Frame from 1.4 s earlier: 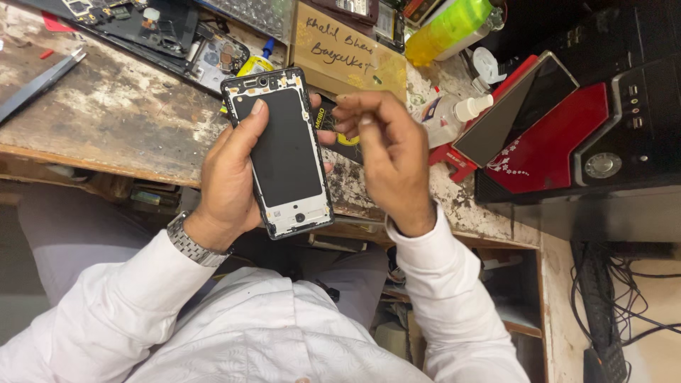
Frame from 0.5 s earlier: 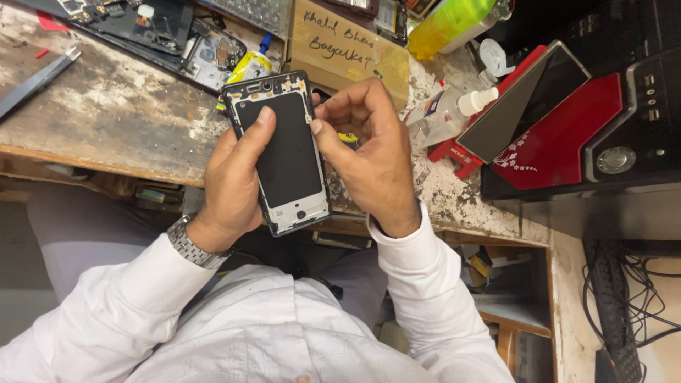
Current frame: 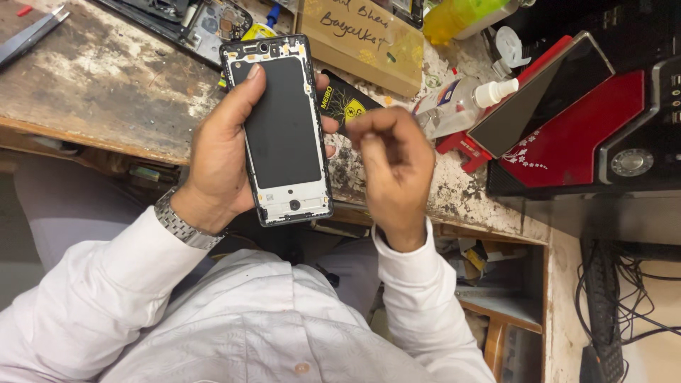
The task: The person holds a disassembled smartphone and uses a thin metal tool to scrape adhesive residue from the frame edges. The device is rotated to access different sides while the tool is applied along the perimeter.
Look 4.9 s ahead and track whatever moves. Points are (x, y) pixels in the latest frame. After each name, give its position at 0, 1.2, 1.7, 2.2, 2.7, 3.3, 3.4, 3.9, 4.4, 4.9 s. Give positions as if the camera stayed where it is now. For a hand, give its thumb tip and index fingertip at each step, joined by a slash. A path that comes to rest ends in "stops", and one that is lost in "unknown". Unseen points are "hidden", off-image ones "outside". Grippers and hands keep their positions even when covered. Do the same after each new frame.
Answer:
disassembled smartphone frame: (278, 131) (275, 135) (273, 132) (273, 128) (330, 120) (336, 134) (343, 144) (340, 159) (332, 156) (327, 154)
left hand: (253, 68)/(313, 73) (250, 76)/(294, 81) (260, 87)/(294, 79) (253, 80)/(275, 57) (271, 90)/(272, 50) (265, 86)/(270, 87) (270, 91)/(271, 92) (276, 115)/(260, 113) (278, 97)/(258, 97) (282, 110)/(263, 94)
right hand: (367, 132)/(359, 126) (336, 166)/(321, 122) (323, 182)/(327, 139) (257, 213)/(337, 112) (322, 191)/(393, 116) (338, 206)/(405, 113) (347, 214)/(416, 116) (350, 228)/(394, 133) (342, 224)/(372, 147) (331, 226)/(351, 161)

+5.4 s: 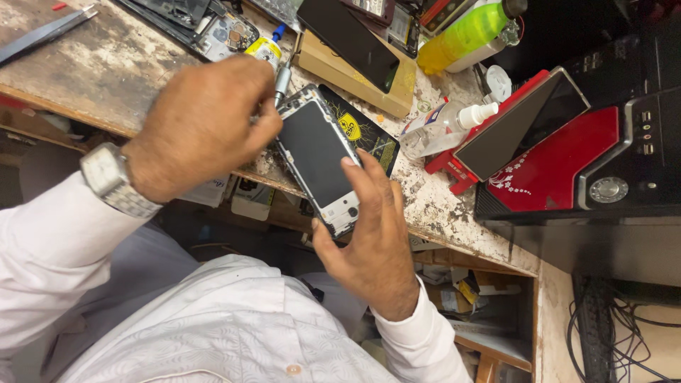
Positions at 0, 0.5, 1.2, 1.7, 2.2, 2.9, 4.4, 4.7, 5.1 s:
disassembled smartphone frame: (319, 162) (329, 152) (335, 149) (335, 149) (335, 149) (331, 145) (268, 179) (270, 180) (278, 181)
left hand: (271, 104)/(257, 97) (238, 94)/(224, 99) (253, 99)/(232, 107) (230, 110)/(243, 121) (266, 110)/(253, 105) (282, 139)/(256, 104) (180, 92)/(294, 94) (187, 92)/(300, 99) (207, 98)/(302, 100)
right hand: (320, 223)/(352, 161) (345, 204)/(365, 146) (373, 184)/(384, 163) (434, 180)/(432, 193) (386, 177)/(412, 159) (327, 185)/(379, 122) (298, 230)/(320, 183) (295, 231)/(319, 184) (304, 230)/(335, 182)

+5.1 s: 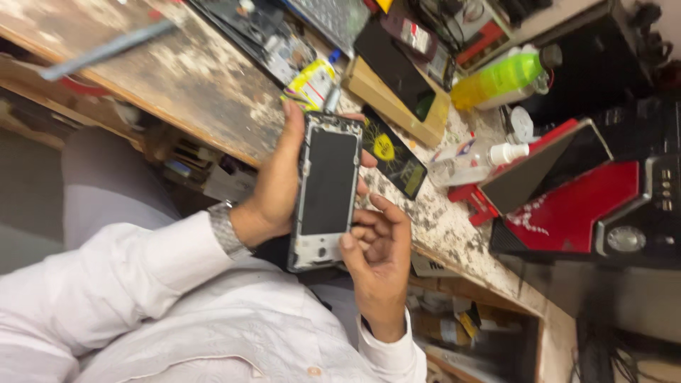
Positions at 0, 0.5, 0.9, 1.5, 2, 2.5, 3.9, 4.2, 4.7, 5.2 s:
disassembled smartphone frame: (327, 189) (377, 165) (362, 172) (347, 182) (338, 220) (331, 213) (306, 238) (296, 233) stops
dark metal tweezers: (110, 49) (125, 24) (137, 2) hidden hidden hidden (411, 225) (375, 224) (370, 227) (373, 222)
left hand: (285, 108)/(360, 120) (226, 79)/(219, 30) (153, 49)/(146, 19) (326, 122)/(363, 144) (329, 155)/(361, 179) (324, 150)/(359, 174) (301, 171)/(350, 182) (293, 173)/(335, 172) (292, 174)/(333, 173) (292, 178)/(333, 201)
right hand: (343, 238)/(375, 198) (337, 210)/(417, 155) (330, 217)/(408, 162) (368, 232)/(401, 200) (374, 195)/(373, 176) (480, 204)/(503, 176) (373, 199)/(388, 191) (339, 192)/(349, 190) (336, 187)/(345, 188) (335, 186)/(343, 186)

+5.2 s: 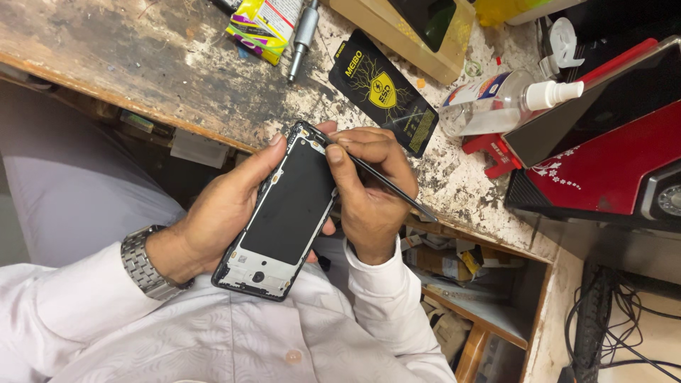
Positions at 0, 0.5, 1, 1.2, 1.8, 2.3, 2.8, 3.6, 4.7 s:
disassembled smartphone frame: (281, 211) (276, 213) (274, 215) (273, 215) (273, 215) (271, 215) (269, 216) stops
dark metal tweezers: (380, 179) (394, 159) (391, 169) (390, 168) (394, 158) (391, 161) (392, 160) (390, 158) (390, 143)
left hand: (273, 137)/(330, 166) (276, 140)/(331, 174) (280, 144)/(327, 189) (282, 146)/(327, 188) (281, 147)/(327, 183) (282, 147)/(328, 187) (280, 148)/(326, 188) (282, 150)/(326, 191) (281, 145)/(323, 197)
right hand: (332, 148)/(343, 148) (348, 145)/(355, 144) (343, 154)/(354, 149) (341, 151)/(353, 147) (348, 148)/(356, 144) (344, 148)/(352, 144) (346, 148)/(353, 145) (340, 150)/(348, 146) (339, 147)/(345, 141)

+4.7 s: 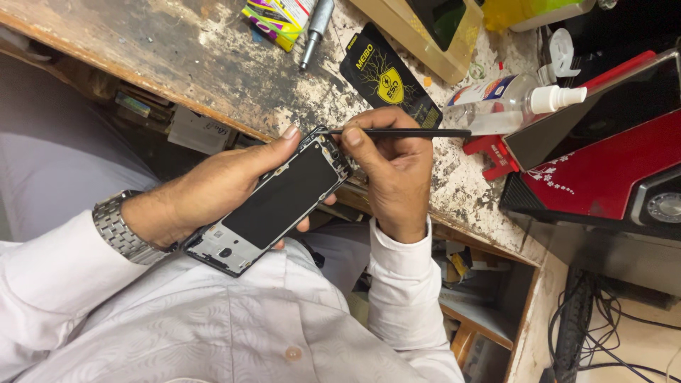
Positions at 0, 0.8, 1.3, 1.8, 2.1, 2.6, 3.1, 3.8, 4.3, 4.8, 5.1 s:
dark metal tweezers: (399, 133) (392, 135) (395, 144) (387, 146) (386, 143) (384, 141) (390, 141) (378, 149) (378, 160) (373, 160) (370, 159)
left hand: (289, 129)/(327, 186) (281, 115)/(328, 174) (283, 115)/(331, 170) (281, 115)/(327, 174) (282, 115)/(326, 176) (284, 119)/(322, 196) (285, 118)/(322, 199) (279, 113)/(321, 191) stops
right hand: (347, 134)/(353, 130) (336, 141)/(342, 136) (343, 138)/(348, 135) (332, 145)/(339, 142) (335, 143)/(340, 139) (326, 150)/(333, 144) (331, 148)/(338, 142) (325, 153)/(334, 147) (325, 158)/(332, 149) (319, 162)/(326, 153) (318, 160)/(324, 151)

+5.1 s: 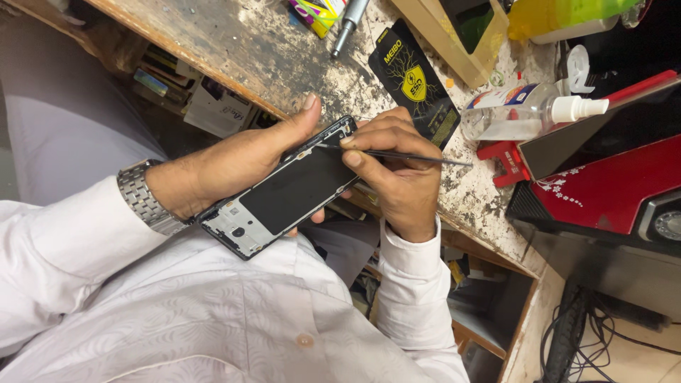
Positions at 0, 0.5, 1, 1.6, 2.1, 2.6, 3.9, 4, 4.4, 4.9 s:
disassembled smartphone frame: (283, 188) (282, 187) (282, 188) (286, 186) (286, 187) (284, 188) (303, 109) (289, 110) (277, 117) (269, 120)
dark metal tweezers: (398, 155) (404, 147) (398, 146) (400, 142) (406, 145) (408, 142) (439, 174) (428, 178) (419, 186) (402, 182)
left hand: (312, 97)/(342, 184) (310, 90)/(341, 178) (310, 88)/(333, 179) (310, 86)/(344, 176) (313, 85)/(344, 176) (311, 86)/(341, 177) (322, 167)/(337, 125) (306, 154)/(315, 124) (302, 148)/(301, 132) (296, 147)/(302, 118)
right hand: (345, 152)/(352, 144) (348, 144)/(354, 138) (339, 146)/(345, 140) (346, 139)/(351, 134) (351, 143)/(357, 137) (349, 140)/(354, 136) (402, 149)/(427, 125) (403, 148)/(417, 120) (386, 164)/(398, 148) (361, 151)/(371, 148)

